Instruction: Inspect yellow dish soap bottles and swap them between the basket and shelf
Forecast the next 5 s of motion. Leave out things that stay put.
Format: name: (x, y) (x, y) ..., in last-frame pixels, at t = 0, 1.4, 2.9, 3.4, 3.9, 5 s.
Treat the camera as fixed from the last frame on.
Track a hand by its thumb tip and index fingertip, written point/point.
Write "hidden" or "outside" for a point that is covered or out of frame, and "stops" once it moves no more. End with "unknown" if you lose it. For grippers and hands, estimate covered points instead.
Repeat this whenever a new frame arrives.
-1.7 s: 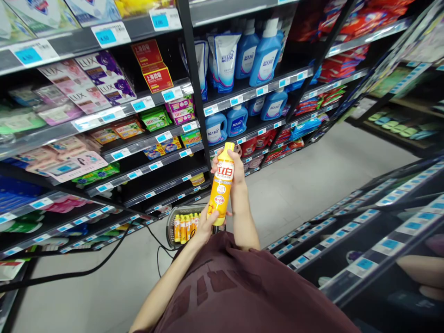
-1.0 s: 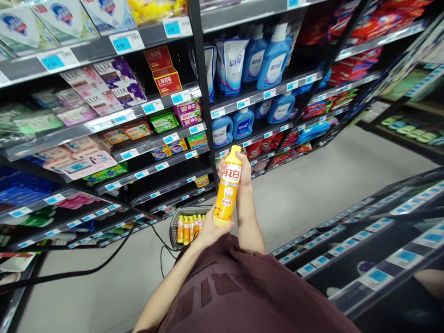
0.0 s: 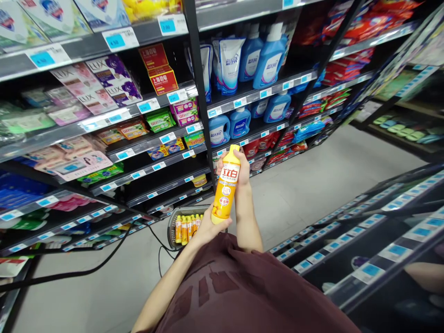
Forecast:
yellow dish soap bottle: (226, 184) (194, 192) (180, 167) (182, 163) (185, 159) hidden
left hand: (232, 220)/(226, 212) (198, 214)/(194, 205) (210, 231)/(216, 232) (211, 224)/(218, 225) (208, 226)/(214, 227) (204, 233)/(200, 233)
right hand: (234, 150)/(224, 158) (185, 200)/(186, 191) (178, 167)/(181, 167) unknown

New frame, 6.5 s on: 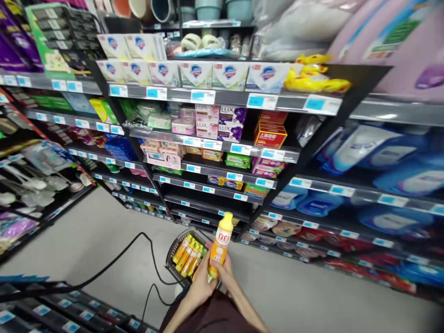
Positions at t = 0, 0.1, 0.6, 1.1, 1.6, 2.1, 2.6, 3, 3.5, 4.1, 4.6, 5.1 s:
yellow dish soap bottle: (220, 246) (222, 243) (219, 224) (263, 244) (274, 236) (288, 239) (298, 238) (300, 237) (296, 236) (292, 235) (308, 239) (309, 240)
left hand: (217, 278)/(213, 251) (219, 273)/(212, 246) (226, 277)/(204, 239) (235, 321)/(227, 284) outside outside outside outside outside outside outside outside
right hand: (212, 261)/(210, 249) (214, 257)/(211, 246) (232, 241)/(205, 241) (288, 283)/(238, 264) (289, 258)/(252, 246) (304, 261)/(268, 248) (318, 262)/(273, 247) (319, 258)/(277, 244) (314, 257)/(273, 248) (309, 256)/(270, 245) (330, 267)/(285, 247) (330, 268)/(287, 248)

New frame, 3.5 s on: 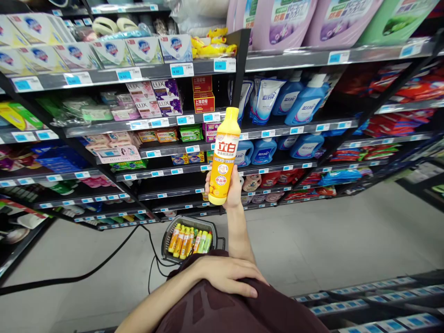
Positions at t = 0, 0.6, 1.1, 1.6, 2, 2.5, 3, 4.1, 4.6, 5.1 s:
yellow dish soap bottle: (224, 157) (222, 158) (231, 156) (232, 157) (233, 156) (221, 160) (223, 159) (232, 158) (232, 158) (240, 157)
right hand: (234, 163)/(211, 169) (231, 163)/(208, 168) (242, 163)/(220, 167) (242, 164)/(221, 168) (243, 163)/(222, 167) (233, 166)/(211, 172) (234, 164)/(210, 170) (242, 164)/(220, 168) (242, 164)/(219, 168) (251, 163)/(226, 167)

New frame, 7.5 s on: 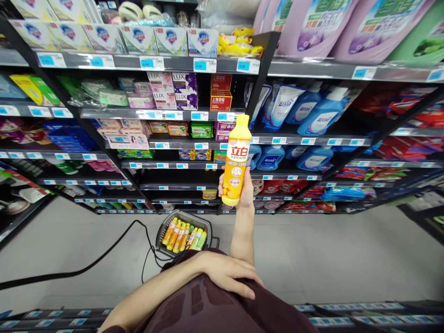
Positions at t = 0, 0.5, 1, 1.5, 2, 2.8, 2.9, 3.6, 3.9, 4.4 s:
yellow dish soap bottle: (236, 161) (232, 165) (221, 171) (227, 195) (230, 202) (231, 204) (232, 204) (228, 205) stops
left hand: (254, 304)/(269, 295) (253, 301)/(265, 294) (215, 205)/(202, 188) (216, 223)/(215, 214) (227, 232)/(219, 217) (230, 234)/(224, 225) (231, 235)/(223, 222) (227, 235)/(222, 224) stops
right hand: (247, 165)/(221, 168) (214, 178)/(230, 164) (209, 179)/(219, 171) (251, 163)/(230, 164) (254, 163)/(240, 172) (255, 163)/(244, 175) (256, 163)/(244, 175) (248, 163)/(237, 175) (250, 163)/(240, 175) (251, 164)/(241, 175)

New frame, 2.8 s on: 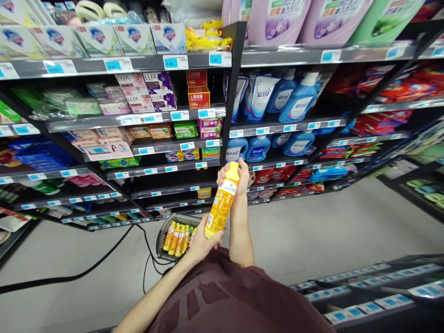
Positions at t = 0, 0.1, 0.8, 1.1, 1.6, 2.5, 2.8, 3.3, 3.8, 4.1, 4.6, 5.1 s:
yellow dish soap bottle: (222, 201) (223, 201) (219, 203) (219, 203) (220, 204) (219, 203) (219, 203) (220, 202) (220, 199) (217, 205) (210, 205) (213, 207)
left hand: (224, 231)/(218, 223) (226, 232)/(217, 220) (222, 233)/(216, 222) (221, 231)/(216, 221) (221, 232)/(217, 220) (221, 231)/(216, 220) (221, 231)/(215, 220) (222, 231)/(217, 218) (218, 226)/(208, 210) (206, 228)/(219, 230) (196, 225)/(216, 228) (201, 231)/(221, 230)
right hand: (240, 157)/(230, 171) (240, 157)/(230, 171) (233, 158)/(224, 171) (235, 158)/(226, 171) (236, 159)/(228, 171) (234, 158)/(225, 171) (232, 159)/(223, 171) (235, 159)/(226, 173) (240, 158)/(227, 170) (229, 161)/(220, 169) (219, 162)/(212, 172) (222, 161)/(215, 174)

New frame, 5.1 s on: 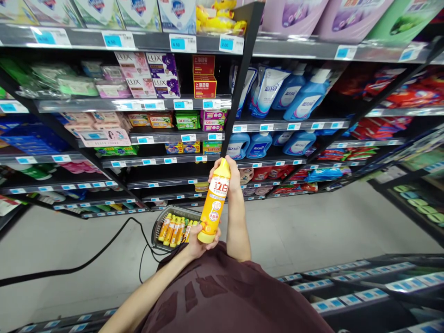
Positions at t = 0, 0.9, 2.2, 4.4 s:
yellow dish soap bottle: (214, 202) (213, 201) (217, 197) (198, 195)
left hand: (201, 225)/(220, 224) (200, 223)/(219, 223) (217, 218)/(214, 208) (196, 216)/(204, 207)
right hand: (226, 155)/(218, 168) (224, 154)/(218, 167) (228, 156)/(223, 166) (200, 162)/(202, 164)

